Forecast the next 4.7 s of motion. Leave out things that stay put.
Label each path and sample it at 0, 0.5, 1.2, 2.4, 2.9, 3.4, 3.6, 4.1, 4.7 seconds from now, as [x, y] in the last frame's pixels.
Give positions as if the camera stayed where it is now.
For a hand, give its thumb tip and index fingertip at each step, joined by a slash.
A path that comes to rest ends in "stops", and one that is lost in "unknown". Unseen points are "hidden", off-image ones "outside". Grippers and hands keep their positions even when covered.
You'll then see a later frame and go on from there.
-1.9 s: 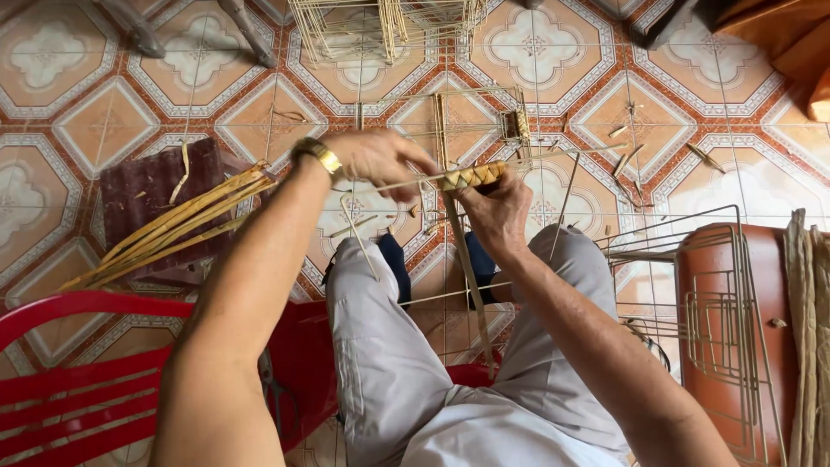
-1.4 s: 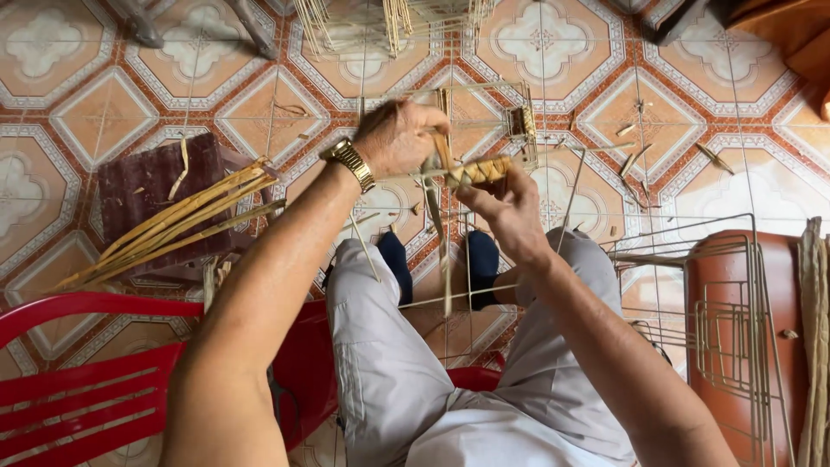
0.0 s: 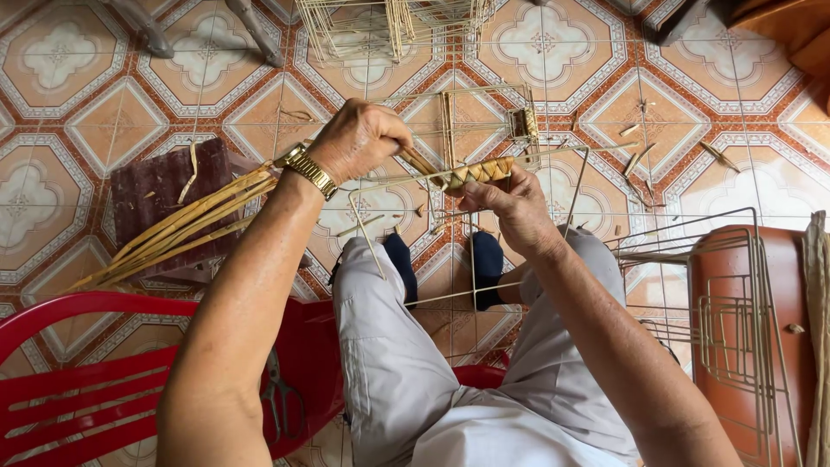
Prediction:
flat dried fiber strand: [415, 161] [450, 220] [428, 113] [416, 88] [393, 73] [435, 133] [443, 144] [436, 234] [472, 290]
left hand: [400, 141]/[409, 146] [435, 202]/[452, 178] [447, 141]/[463, 125] [407, 69]/[401, 23] [367, 45]/[381, 53] [430, 140]/[439, 143] [438, 150]/[442, 155] [407, 180]/[400, 143] [449, 207]/[450, 195]
right hand: [471, 185]/[468, 178] [489, 169]/[471, 179] [489, 166]/[472, 178] [467, 195]/[463, 182] [470, 190]/[461, 179] [478, 194]/[485, 180] [482, 226]/[489, 227] [443, 319]/[438, 316] [469, 186]/[470, 161]

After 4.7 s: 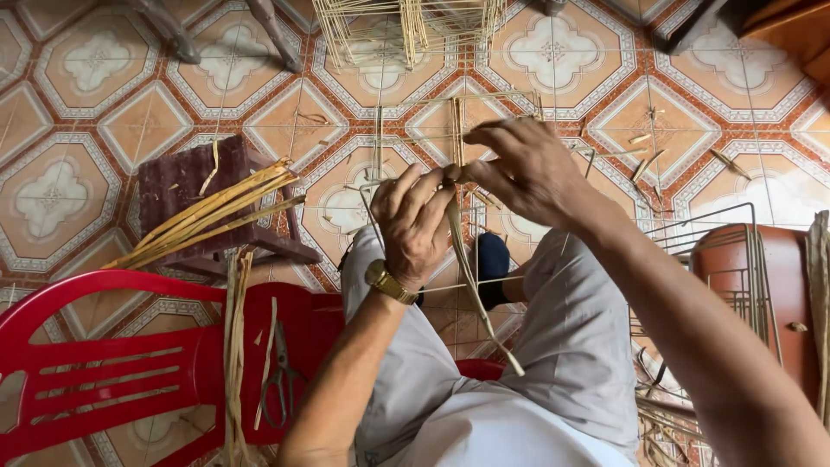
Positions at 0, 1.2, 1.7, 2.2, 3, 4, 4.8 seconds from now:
flat dried fiber strand: [469, 279] [458, 248] [439, 181] [427, 147] [389, 86] [433, 185] [431, 214]
left hand: [449, 198]/[450, 186] [441, 202]/[467, 185] [422, 132]/[438, 128] [409, 71]/[410, 78] [371, 35]/[379, 30] [417, 148]/[446, 145] [426, 203]/[428, 198]
right hand: [466, 175]/[469, 153] [451, 188]/[477, 176] [462, 199]/[465, 178] [465, 176]/[462, 171] [465, 170]/[461, 168] [465, 169]/[462, 171] [474, 151]/[465, 168]

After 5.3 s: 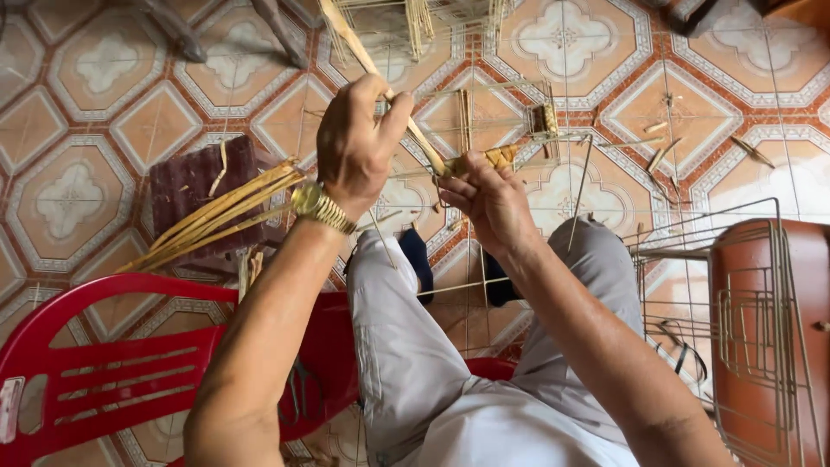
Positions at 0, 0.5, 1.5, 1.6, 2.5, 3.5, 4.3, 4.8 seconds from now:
wire basket frame with woven handles: [477, 179] [480, 180] [479, 179] [480, 178] [475, 182] [485, 199] [472, 189] [467, 172]
flat dried fiber strand: [383, 88] [431, 83] [442, 107] [444, 108] [430, 140] [456, 244] [439, 196] [454, 208]
left hand: [401, 107]/[408, 86] [414, 52]/[415, 68] [435, 131]/[442, 131] [442, 134]/[444, 138] [453, 202]/[448, 199] [487, 303]/[480, 298] [411, 184]/[415, 176] [437, 179]/[444, 182]
right hand: [470, 158]/[461, 164] [450, 171]/[457, 166] [452, 172]/[449, 175] [452, 172]/[448, 175] [475, 161]/[458, 172] [465, 213]/[461, 191] [442, 190]/[459, 202] [461, 177]/[470, 167]

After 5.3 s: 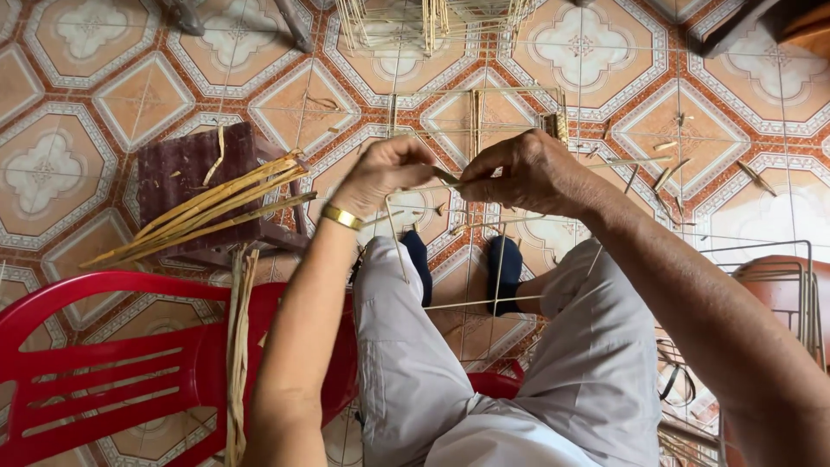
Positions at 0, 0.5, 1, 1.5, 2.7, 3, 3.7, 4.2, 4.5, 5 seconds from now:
wire basket frame with woven handles: [495, 195] [496, 196] [491, 197] [489, 197] [504, 194] [503, 201] [500, 225] [500, 237] stops
flat dried fiber strand: [444, 175] [424, 178] [393, 164] [462, 200] [479, 176] [456, 143] [452, 152] [452, 163] [453, 160] [468, 179]
left hand: [426, 166]/[425, 159] [395, 181]/[415, 174] [386, 156]/[398, 150] [455, 196]/[459, 186] [492, 118]/[484, 120] [446, 49]/[444, 50] [352, 239]/[354, 229] [439, 270]/[422, 250] [457, 208]/[474, 195] [453, 166]/[460, 161]
right hand: [466, 197]/[462, 182] [482, 198]/[482, 187] [476, 200]/[476, 192] [485, 199]/[485, 190] [473, 209]/[472, 190] [481, 203]/[479, 193] [475, 227]/[474, 223] [484, 248]/[486, 235] [482, 252]/[479, 233] [488, 247]/[488, 233]

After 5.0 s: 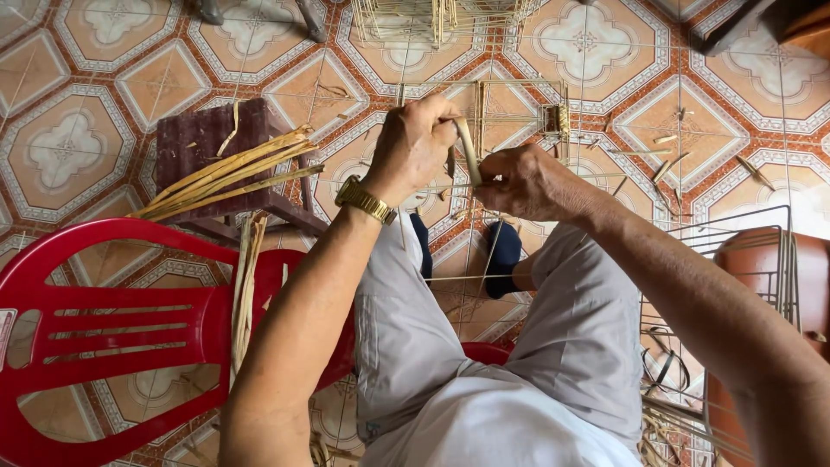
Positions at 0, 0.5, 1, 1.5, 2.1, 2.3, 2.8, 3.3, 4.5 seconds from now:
flat dried fiber strand: [463, 134] [470, 140] [479, 150] [470, 148] [475, 152] [476, 153] [477, 162] [474, 173] [453, 241]
left hand: [449, 120]/[456, 117] [460, 131]/[475, 129] [472, 150]/[479, 152] [473, 171]/[475, 160] [468, 163]/[479, 143] [474, 157]/[480, 142] [472, 166]/[471, 147] [477, 202]/[478, 201] [370, 308]/[361, 289]
right hand: [479, 198]/[481, 187] [484, 194]/[483, 183] [487, 197]/[491, 183] [484, 197]/[486, 181] [489, 194]/[502, 185] [488, 198]/[493, 183] [486, 195]/[486, 182] [487, 180]/[488, 185] [484, 218]/[491, 191]

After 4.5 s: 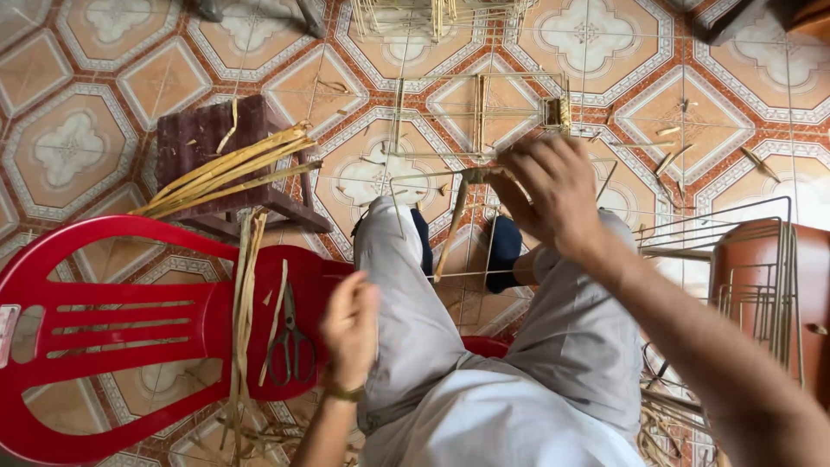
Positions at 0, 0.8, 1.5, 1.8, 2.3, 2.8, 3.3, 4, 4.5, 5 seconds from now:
wire basket frame with woven handles: [490, 182] [503, 196] [503, 196] [503, 196] [503, 196] [503, 196] [503, 196] [503, 196] [503, 196] [498, 187]
flat dried fiber strand: [453, 227] [455, 240] [448, 240] [458, 238] [458, 238] [454, 218] [443, 212] [396, 280] [696, 101] hidden
dark-handled scissors: [289, 333] [297, 337] [488, 345] [476, 308] [476, 234] [480, 240] [489, 248] [489, 280] [305, 325] hidden
left hand: [372, 295]/[364, 277] [303, 364]/[296, 360] [512, 349]/[501, 321] [484, 316]/[468, 300] [500, 287]/[488, 271] [516, 265]/[506, 268] [521, 259]/[509, 260] [510, 280]/[488, 264] [326, 330]/[294, 321] [330, 288]/[317, 279]
right hand: [482, 203]/[490, 177] [457, 229]/[450, 239] [431, 267]/[428, 255] [531, 270]/[523, 265] [454, 290]/[424, 258] [466, 278]/[438, 249] [424, 256]/[416, 248] [413, 316]/[402, 299] [586, 157]/[610, 96] [532, 185]/[528, 169]

